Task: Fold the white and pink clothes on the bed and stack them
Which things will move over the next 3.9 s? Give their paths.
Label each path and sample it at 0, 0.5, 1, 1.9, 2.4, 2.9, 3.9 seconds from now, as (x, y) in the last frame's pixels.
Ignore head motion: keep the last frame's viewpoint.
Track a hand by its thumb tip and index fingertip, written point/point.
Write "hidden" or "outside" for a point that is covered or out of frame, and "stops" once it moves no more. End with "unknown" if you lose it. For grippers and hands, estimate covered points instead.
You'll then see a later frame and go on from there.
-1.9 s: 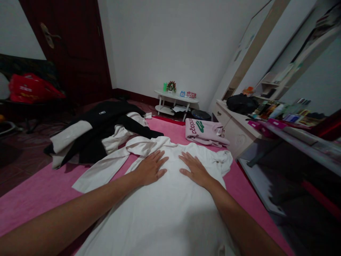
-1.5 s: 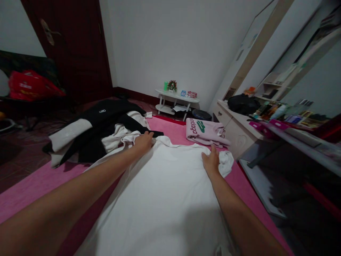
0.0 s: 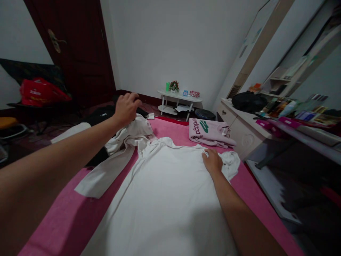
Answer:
white long-sleeved shirt: (169, 196) (169, 194) (170, 192) (171, 183) (175, 190) (178, 193) (180, 188)
left hand: (136, 109)/(141, 107) (155, 145)/(157, 139) (150, 137)/(153, 136) (159, 131)/(161, 129) (181, 157)/(180, 149) stops
right hand: (204, 153)/(205, 150) (206, 153)/(206, 148) (207, 153)/(207, 147) (205, 146)/(205, 146) (213, 150)/(211, 144) (217, 162)/(220, 162) (206, 151)/(207, 146)

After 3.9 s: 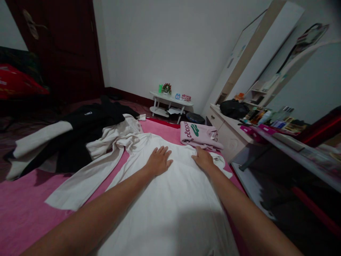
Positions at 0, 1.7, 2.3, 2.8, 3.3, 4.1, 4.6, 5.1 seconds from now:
white long-sleeved shirt: (170, 193) (155, 207) (155, 207) (160, 214) (163, 209) (156, 212) (172, 207) (183, 199)
left hand: (172, 160)/(171, 152) (163, 226)/(172, 192) (89, 183)/(91, 173) (86, 130)/(78, 134) (171, 219)/(177, 192) (78, 250)/(68, 249) outside/(136, 237) outside
right hand: (196, 155)/(197, 149) outside/(206, 255) (148, 183)/(144, 173) (160, 178)/(154, 176) (229, 162)/(225, 153) (171, 168)/(171, 168) (190, 150)/(191, 147) (211, 166)/(211, 163)

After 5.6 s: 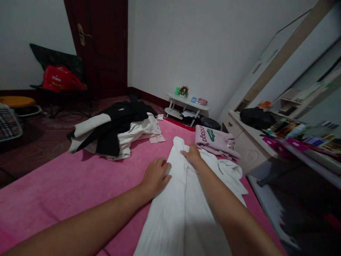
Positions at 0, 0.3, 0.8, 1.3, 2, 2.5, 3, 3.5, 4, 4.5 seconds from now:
white long-sleeved shirt: (191, 193) (189, 195) (179, 186) (185, 193) (188, 193) (186, 191) (184, 187) (183, 184) (184, 187) (186, 191)
left hand: (169, 175)/(171, 167) (170, 175)/(173, 164) (164, 161)/(167, 156) (154, 218)/(166, 202) outside/(143, 255) (178, 172)/(179, 161) (178, 173)/(179, 161) (179, 173)/(181, 162) (179, 178)/(185, 169) (179, 177)/(184, 171)

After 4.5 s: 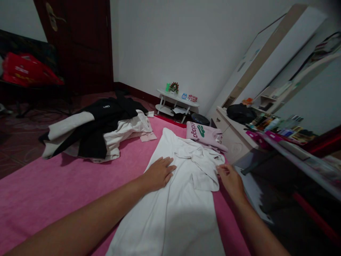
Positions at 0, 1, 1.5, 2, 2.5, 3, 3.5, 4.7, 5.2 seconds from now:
white long-sleeved shirt: (178, 186) (175, 187) (176, 185) (179, 181) (176, 184) (175, 185) (174, 181) (176, 185) (176, 186)
left hand: (171, 175)/(176, 168) (168, 164)/(171, 157) (171, 159)/(176, 153) (190, 148)/(185, 144) (176, 136)/(173, 139) (169, 159)/(172, 157) (171, 165)/(175, 157) (179, 179)/(180, 168) (180, 181)/(184, 180)
right hand: (215, 167)/(216, 169) (179, 200)/(179, 177) (190, 188)/(191, 195) (175, 222)/(172, 214) (161, 232)/(162, 226) (179, 162)/(176, 164) (168, 141)/(166, 138) (214, 166)/(216, 162) (233, 140)/(229, 139)

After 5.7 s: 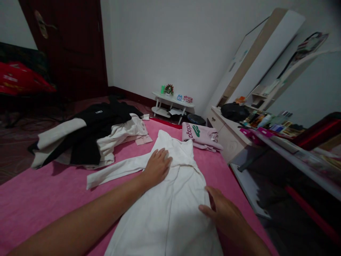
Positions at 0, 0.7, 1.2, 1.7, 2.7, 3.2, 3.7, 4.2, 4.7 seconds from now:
white long-sleeved shirt: (172, 186) (169, 189) (159, 185) (161, 181) (156, 194) (158, 193) (160, 190) stops
left hand: (168, 167)/(173, 160) (163, 143)/(172, 143) (155, 132)/(159, 134) (169, 163)/(172, 157) (167, 161)/(168, 154) (166, 162)/(171, 155) (171, 158)/(175, 155) (169, 158)/(169, 150) (169, 157)/(168, 150)
right hand: (203, 204)/(204, 186) (202, 229)/(192, 216) (161, 232)/(158, 218) (175, 148)/(174, 143) (185, 238)/(171, 240) outside (187, 188)/(178, 183) (188, 184)/(184, 187) (176, 162)/(178, 167)

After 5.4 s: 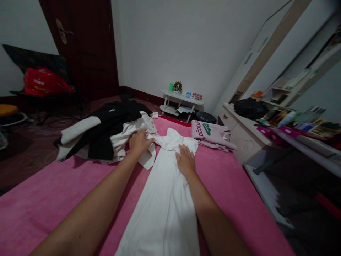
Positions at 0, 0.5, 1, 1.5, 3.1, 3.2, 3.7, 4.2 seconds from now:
white long-sleeved shirt: (168, 186) (169, 187) (168, 188) (169, 188) (172, 182) stops
left hand: (151, 139)/(149, 132) (175, 150)/(180, 147) (156, 157)/(153, 156) (156, 134)/(155, 136) (187, 166)/(181, 165) (187, 170)/(180, 166) (184, 163)/(183, 162) (179, 162)/(183, 162)

